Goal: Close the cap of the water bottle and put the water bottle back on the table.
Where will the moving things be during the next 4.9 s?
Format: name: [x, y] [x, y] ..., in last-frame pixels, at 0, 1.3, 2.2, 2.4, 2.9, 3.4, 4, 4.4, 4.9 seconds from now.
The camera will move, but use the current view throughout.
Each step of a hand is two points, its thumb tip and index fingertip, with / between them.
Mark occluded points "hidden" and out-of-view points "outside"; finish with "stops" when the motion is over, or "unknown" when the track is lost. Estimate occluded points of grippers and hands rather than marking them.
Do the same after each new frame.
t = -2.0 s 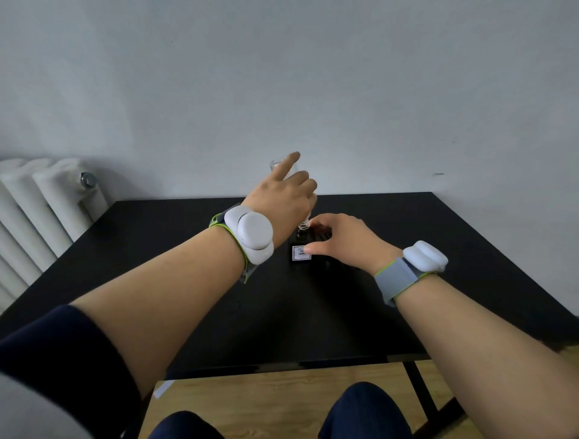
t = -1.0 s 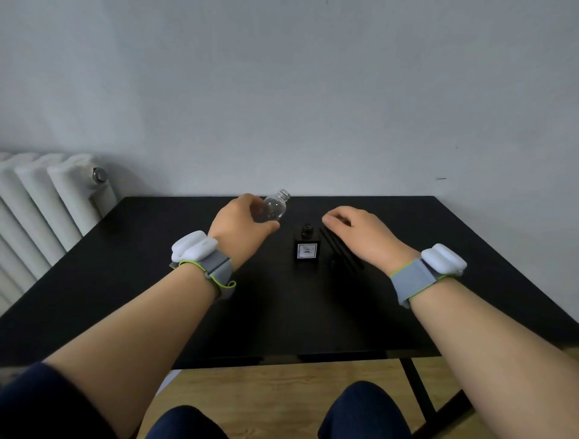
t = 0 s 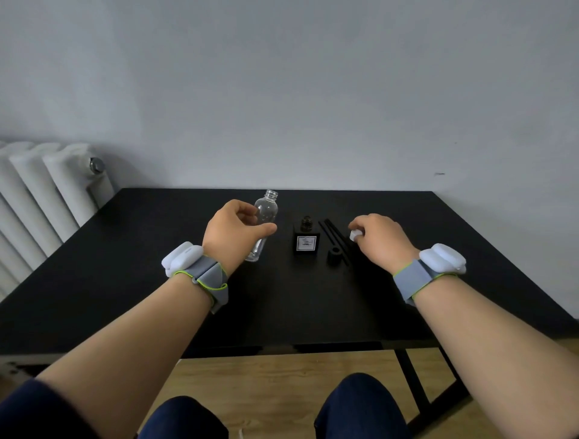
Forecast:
clear plastic water bottle: [261, 224] [275, 211] [282, 209] [281, 210] [279, 210] stops
white bottle cap: [356, 235] [299, 200] [306, 195] [306, 197] [306, 200] [302, 195] [304, 199] stops
left hand: [276, 226]/[258, 213] [283, 225]/[279, 197] [289, 222]/[284, 195] [289, 223]/[287, 197] [286, 223]/[285, 194] [284, 220]/[279, 189] stops
right hand: [358, 233]/[351, 227] [299, 193]/[300, 196] [310, 200]/[300, 189] [310, 200]/[301, 189] [303, 188]/[313, 203] [299, 191]/[303, 193] [304, 189]/[306, 196] [318, 184]/[306, 189] [310, 186]/[308, 198]

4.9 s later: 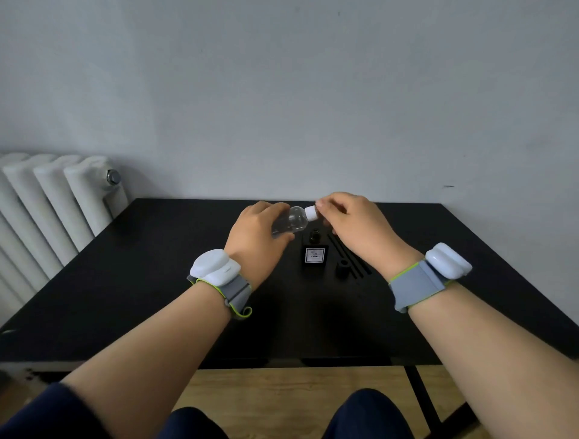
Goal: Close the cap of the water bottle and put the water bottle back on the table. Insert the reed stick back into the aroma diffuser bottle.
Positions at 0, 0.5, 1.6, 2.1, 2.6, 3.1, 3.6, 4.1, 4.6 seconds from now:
clear plastic water bottle: [287, 222] [288, 221] [253, 211] [241, 208] stops
white bottle cap: [311, 214] [312, 214] [254, 186] [238, 183] stops
black diffuser cap: [343, 269] [343, 269] [343, 269] [343, 269] [343, 269] [344, 261] [334, 224] [315, 229] [316, 231]
left hand: [291, 232]/[287, 203] [290, 232]/[286, 204] [260, 213]/[247, 198] [246, 208]/[234, 194] [264, 228]/[263, 212] [316, 257]/[302, 224] [317, 255]/[312, 234] [320, 254]/[314, 228] [321, 252]/[316, 226]
right hand: [319, 200]/[317, 211] [315, 200]/[318, 213] [327, 202]/[326, 196] [335, 213]/[334, 208] [341, 227]/[338, 228] [332, 266]/[334, 252] [328, 228]/[326, 218] [313, 231]/[305, 222] [314, 228]/[305, 224]

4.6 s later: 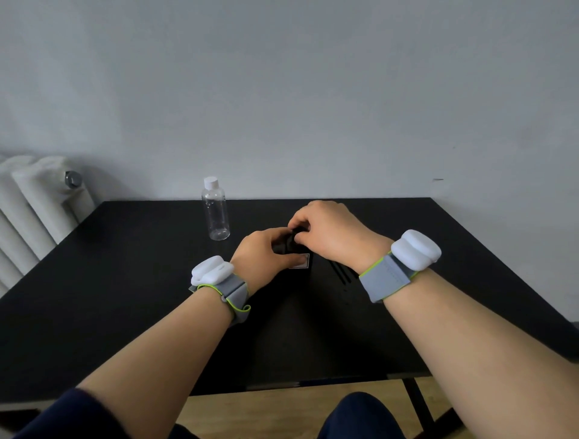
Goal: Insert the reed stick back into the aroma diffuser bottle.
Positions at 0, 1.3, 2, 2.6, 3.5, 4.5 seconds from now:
pair of black reed sticks: [339, 272] [339, 272] [339, 272] [339, 272] [339, 272] [323, 251]
left hand: [305, 257]/[300, 229] [304, 258]/[301, 234] [305, 258]/[300, 232] [305, 257]/[296, 229] [305, 258]/[303, 241] [305, 258]/[297, 233]
right hand: [297, 232]/[287, 226] [290, 229]/[300, 228] [292, 232]/[298, 228] [309, 230]/[286, 222] [286, 231]/[299, 230] [344, 251]/[346, 251]

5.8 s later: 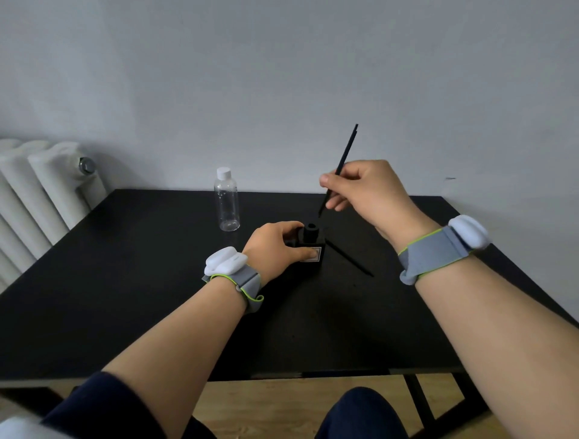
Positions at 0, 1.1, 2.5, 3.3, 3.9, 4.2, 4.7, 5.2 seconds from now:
black square diffuser bottle: [311, 250] [311, 250] [311, 250] [311, 250] [311, 250] [309, 249] [294, 224] [292, 224]
black diffuser cap: [311, 232] [311, 232] [311, 232] [311, 232] [311, 232] [309, 232] [294, 209] [292, 210]
pair of black reed sticks: [338, 170] [304, 205] [304, 205] [304, 205] [304, 205] [303, 205] [289, 185] [287, 186]
pair of black reed sticks: [349, 258] [349, 258] [336, 198] [309, 190] [308, 205] [306, 204] [293, 184] [289, 185]
left hand: [316, 251]/[308, 224] [317, 252]/[305, 224] [316, 252]/[304, 223] [316, 251]/[305, 221] [316, 251]/[307, 227] [314, 249]/[305, 226] [300, 225]/[292, 211] [297, 227]/[285, 211]
right hand: [323, 176]/[328, 191] [337, 242]/[349, 241] [334, 205]/[343, 209] [308, 208]/[313, 211] [333, 236]/[328, 234] [330, 242]/[320, 236] [315, 226]/[305, 214] [309, 228]/[298, 221]

